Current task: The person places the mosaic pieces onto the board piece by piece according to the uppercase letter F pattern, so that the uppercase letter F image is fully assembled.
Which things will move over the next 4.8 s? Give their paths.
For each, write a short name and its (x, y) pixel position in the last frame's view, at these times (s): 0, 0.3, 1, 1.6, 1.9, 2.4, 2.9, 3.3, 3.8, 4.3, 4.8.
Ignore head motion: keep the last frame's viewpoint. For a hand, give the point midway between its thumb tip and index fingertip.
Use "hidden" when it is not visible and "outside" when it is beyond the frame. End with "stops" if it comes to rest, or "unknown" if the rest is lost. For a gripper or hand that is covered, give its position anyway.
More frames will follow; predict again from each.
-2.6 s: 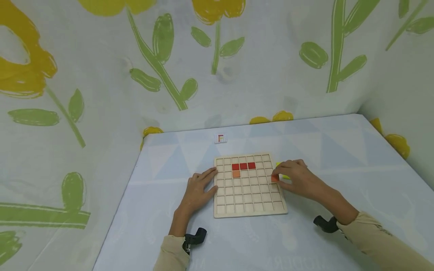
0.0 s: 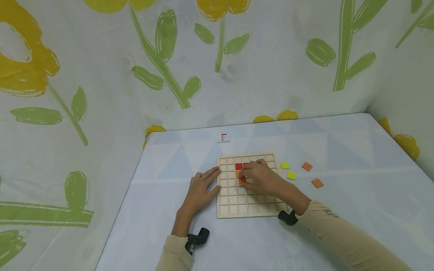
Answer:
orange square tile: (317, 183) (317, 183) (317, 183) (317, 183) (317, 183) (317, 183) (317, 183) (317, 183) (317, 184) (312, 184) (297, 181)
right hand: (239, 184) (239, 184) (239, 184) (248, 184) (261, 182) (282, 182) (301, 182) (311, 183) (316, 186) (311, 187) (297, 185)

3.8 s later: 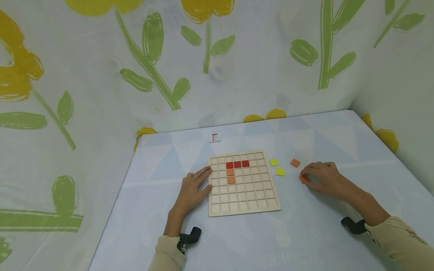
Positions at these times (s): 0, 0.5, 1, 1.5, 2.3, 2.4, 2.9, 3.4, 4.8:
orange square tile: (304, 179) (299, 179) (285, 177) (272, 178) (257, 180) (255, 181) (249, 183) (247, 182) (233, 187)
right hand: (303, 181) (299, 182) (285, 181) (273, 181) (256, 184) (255, 184) (249, 187) (247, 185) (231, 190)

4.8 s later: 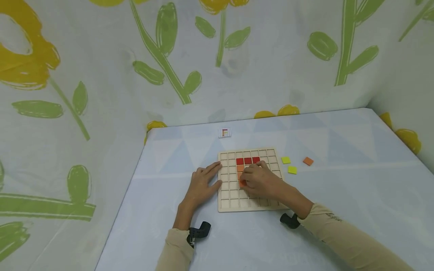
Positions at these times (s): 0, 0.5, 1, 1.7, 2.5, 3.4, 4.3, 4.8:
orange square tile: (308, 161) (308, 161) (308, 161) (308, 161) (308, 161) (303, 163) (287, 171) (277, 176)
right hand: (241, 186) (243, 188) (261, 177) (295, 164) (308, 163) (303, 166) (286, 175) (277, 180)

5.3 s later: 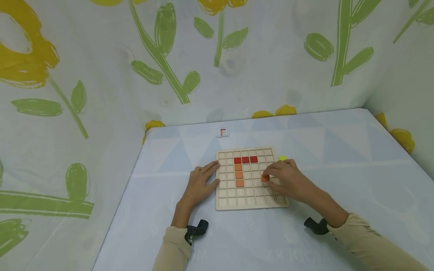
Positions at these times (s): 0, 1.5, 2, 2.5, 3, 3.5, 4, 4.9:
orange square tile: (265, 178) (244, 189) (241, 191) stops
right hand: (264, 183) (242, 192) (240, 194) (241, 194) (260, 178) (282, 169) (289, 169) (288, 171)

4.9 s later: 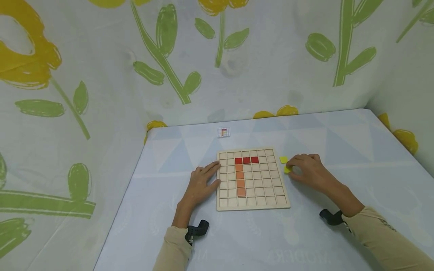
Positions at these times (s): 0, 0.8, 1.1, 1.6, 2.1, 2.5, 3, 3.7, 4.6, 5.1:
yellow square tile: (287, 170) (276, 170) (272, 171) (265, 174) (259, 174) (252, 174) stops
right hand: (289, 172) (278, 172) (272, 174) (266, 175) (259, 176) (253, 176) (249, 178) (254, 174) (280, 162) (284, 159)

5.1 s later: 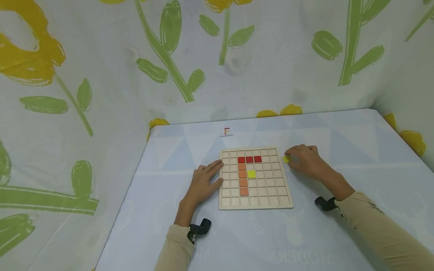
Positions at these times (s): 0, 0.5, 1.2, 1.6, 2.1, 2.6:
yellow square tile: (286, 160) (287, 161) (283, 162) (276, 166) (267, 170) (262, 174)
right hand: (288, 159) (289, 161) (285, 164) (277, 168) (267, 172) (263, 174)

